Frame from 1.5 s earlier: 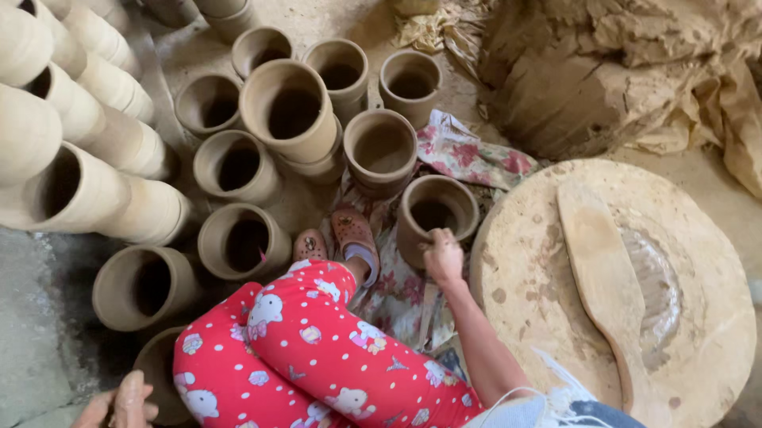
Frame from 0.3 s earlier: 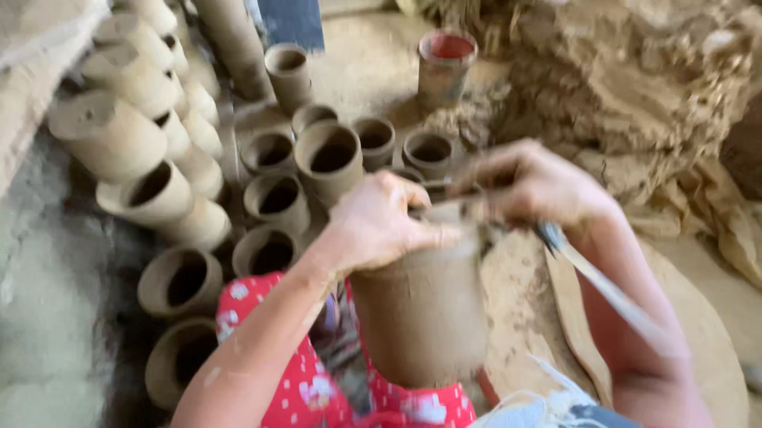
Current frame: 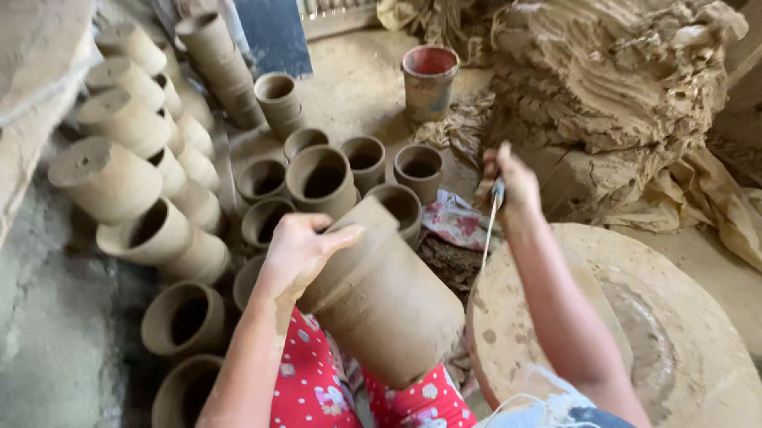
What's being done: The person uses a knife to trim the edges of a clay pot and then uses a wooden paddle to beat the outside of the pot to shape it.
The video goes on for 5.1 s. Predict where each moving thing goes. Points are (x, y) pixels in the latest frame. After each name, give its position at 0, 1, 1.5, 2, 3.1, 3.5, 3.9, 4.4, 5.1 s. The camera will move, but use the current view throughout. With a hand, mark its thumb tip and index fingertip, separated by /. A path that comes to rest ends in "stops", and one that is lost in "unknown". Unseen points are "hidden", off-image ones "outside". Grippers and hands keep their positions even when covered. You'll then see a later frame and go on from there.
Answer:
unfired clay flower pot: (376, 295) (353, 272) (353, 267) (352, 279) (358, 276) (337, 276) (347, 277) (349, 276) (351, 266)
knife with blue handle: (493, 214) (385, 228) (401, 232) (396, 235) (438, 222) (479, 212) (431, 218) (409, 256) (415, 270)
left hand: (359, 236)/(346, 242) (286, 199)/(276, 193) (414, 224)/(408, 214) (411, 242)/(431, 238) (386, 247)/(377, 221) (405, 313)/(340, 249) (420, 319)/(352, 260) (420, 322)/(358, 260) (420, 307)/(362, 247)
right hand: (506, 145)/(490, 157) (392, 244)/(416, 231) (398, 241)/(425, 233) (398, 245)/(426, 234) (432, 238)/(448, 233) (465, 241)/(459, 233) (432, 244)/(429, 241) (426, 253)/(431, 261) (437, 264)/(447, 289)

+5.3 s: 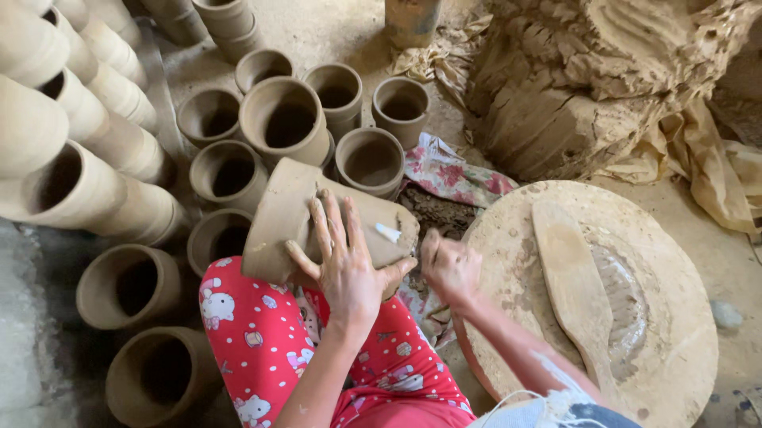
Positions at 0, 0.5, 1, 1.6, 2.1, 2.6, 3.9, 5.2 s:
unfired clay flower pot: (330, 228) (333, 235) (330, 229) (332, 234) (334, 230) (344, 238) (330, 237) (325, 239)
knife with blue handle: (399, 238) (400, 207) (401, 220) (417, 215) (410, 262) (429, 207) (397, 210) (417, 229)
left hand: (413, 264)/(343, 198) (407, 297)/(340, 211) (412, 278)/(343, 202) (407, 299)/(347, 205) (416, 269)/(341, 189) (297, 263)/(227, 223) (411, 297)/(350, 219) (411, 292)/(346, 217)
right hand: (430, 233)/(434, 260) (421, 201)/(427, 218) (429, 217)/(438, 238) (441, 218)/(442, 230) (431, 244)/(442, 265) (431, 223)/(418, 209) (420, 213)/(425, 227) (446, 233)/(442, 261)

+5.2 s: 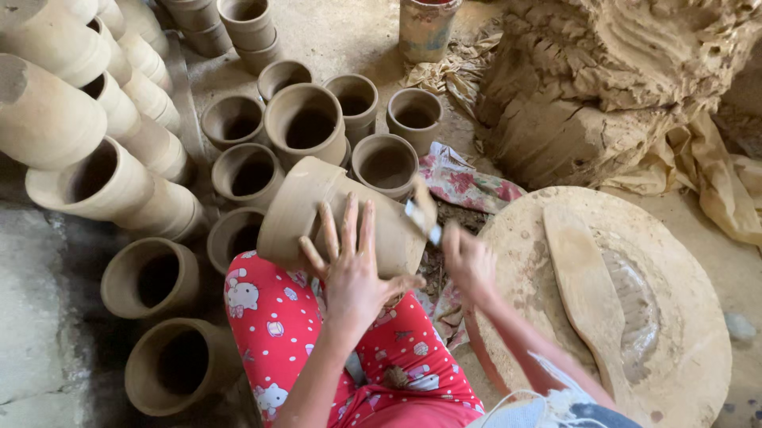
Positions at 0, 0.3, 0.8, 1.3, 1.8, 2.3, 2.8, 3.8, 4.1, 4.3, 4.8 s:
unfired clay flower pot: (341, 224) (338, 225) (344, 217) (343, 218) (345, 219) (344, 216) (346, 215) (365, 238) (340, 244) (339, 240) (336, 236)
knife with blue handle: (425, 224) (406, 207) (414, 216) (409, 225) (406, 199) (418, 218) (410, 196) (429, 201) (411, 210) (409, 205) (391, 208)
left hand: (420, 277)/(362, 203) (412, 286)/(359, 205) (420, 263)/(365, 190) (417, 268)/(364, 196) (416, 276)/(368, 201) (421, 271)/(366, 199) (422, 274)/(369, 198) (341, 217)/(288, 171) (381, 267)/(345, 223) (412, 290)/(354, 233) (411, 271)/(352, 230)
right hand: (453, 227)/(448, 255) (424, 206)/(429, 216) (434, 229)/(437, 244) (434, 227)/(440, 251) (426, 203)/(435, 219) (441, 221)/(449, 238) (428, 196)/(432, 212) (440, 205)/(412, 219) (421, 219)/(413, 232) (425, 226)/(422, 228) (411, 212)/(411, 213)

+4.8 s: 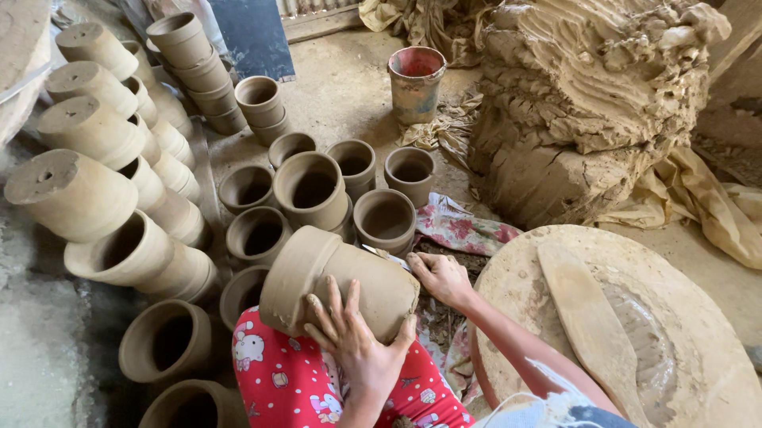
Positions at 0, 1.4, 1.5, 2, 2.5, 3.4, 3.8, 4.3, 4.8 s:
knife with blue handle: (391, 258) (399, 262) (398, 262) (413, 280) (400, 256) (397, 256) (410, 278) (413, 236) (401, 266)
left hand: (412, 318)/(352, 282) (414, 326)/(362, 277) (412, 325)/(360, 276) (413, 309)/(356, 262) (419, 317)/(367, 265) (415, 330)/(356, 276) (416, 316)/(355, 268) stops
right hand: (410, 261)/(411, 262) (417, 266)/(419, 274) (421, 268)/(424, 279) (437, 281)/(438, 291) (420, 256)/(423, 265) (416, 261)/(418, 263) (433, 281)/(436, 290) (433, 240)/(440, 260) (424, 266)/(431, 274)

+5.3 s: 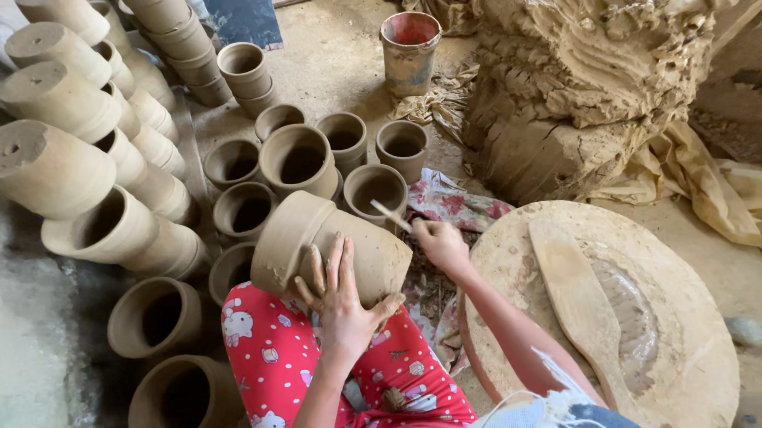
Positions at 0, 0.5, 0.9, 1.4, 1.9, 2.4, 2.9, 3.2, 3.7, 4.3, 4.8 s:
unfired clay flower pot: (331, 252) (329, 251) (322, 242) (342, 261) (325, 266) (320, 261) (317, 253) (307, 249) stops
knife with blue handle: (395, 218) (399, 235) (395, 271) (410, 224) (411, 213) (365, 230) (382, 240) (387, 267) (371, 229) (382, 257) (372, 232)
left hand: (406, 299)/(343, 241) (406, 286)/(344, 236) (403, 271)/(341, 225) (311, 252)/(263, 220) (296, 268)/(247, 225) (404, 301)/(345, 254) (396, 280)/(342, 241) (391, 267)/(335, 232) (391, 286)/(341, 242) (388, 275)/(332, 231) (383, 282)/(333, 237)
right hand: (421, 220)/(424, 237) (420, 238)/(421, 241) (425, 268)/(430, 279) (421, 227)/(392, 243) (415, 232)/(414, 242) (379, 225)/(385, 236) (406, 241)/(413, 255) (410, 265)/(416, 280) (388, 225)/(394, 238) (405, 265)/(409, 259) (396, 232)/(402, 246)

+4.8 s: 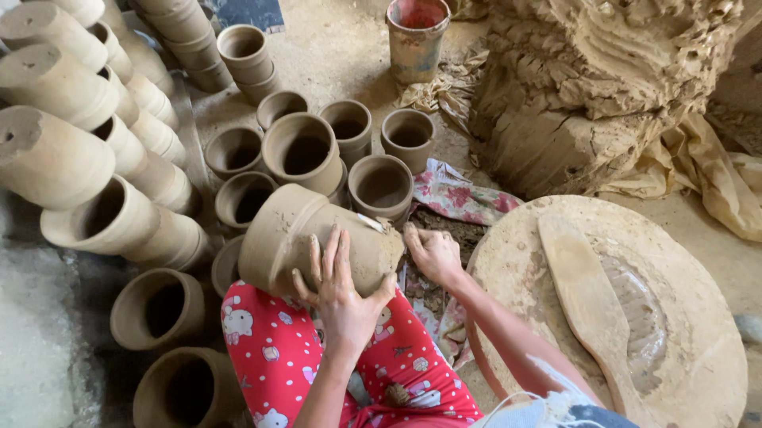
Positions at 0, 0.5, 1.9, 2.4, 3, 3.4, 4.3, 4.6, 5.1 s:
unfired clay flower pot: (320, 246) (334, 243) (324, 249) (330, 248) (329, 241) (330, 242) (338, 261) (314, 260) (311, 258)
knife with blue handle: (381, 227) (404, 213) (386, 227) (403, 228) (395, 270) (383, 213) (395, 212) (388, 218) (367, 238)
left hand: (393, 280)/(343, 233) (410, 298)/(362, 231) (400, 284)/(352, 233) (410, 288)/(355, 227) (407, 272)/(335, 211) (406, 289)/(333, 220) (316, 228)/(277, 197) (380, 301)/(350, 249) (384, 287)/(351, 253)
right hand: (405, 228)/(411, 243) (425, 212)/(429, 233) (414, 227)/(421, 243) (424, 224)/(429, 245) (422, 252)/(426, 265) (404, 210)/(405, 216) (405, 232)/(390, 260) (404, 233)/(402, 248) (386, 241)/(392, 235)

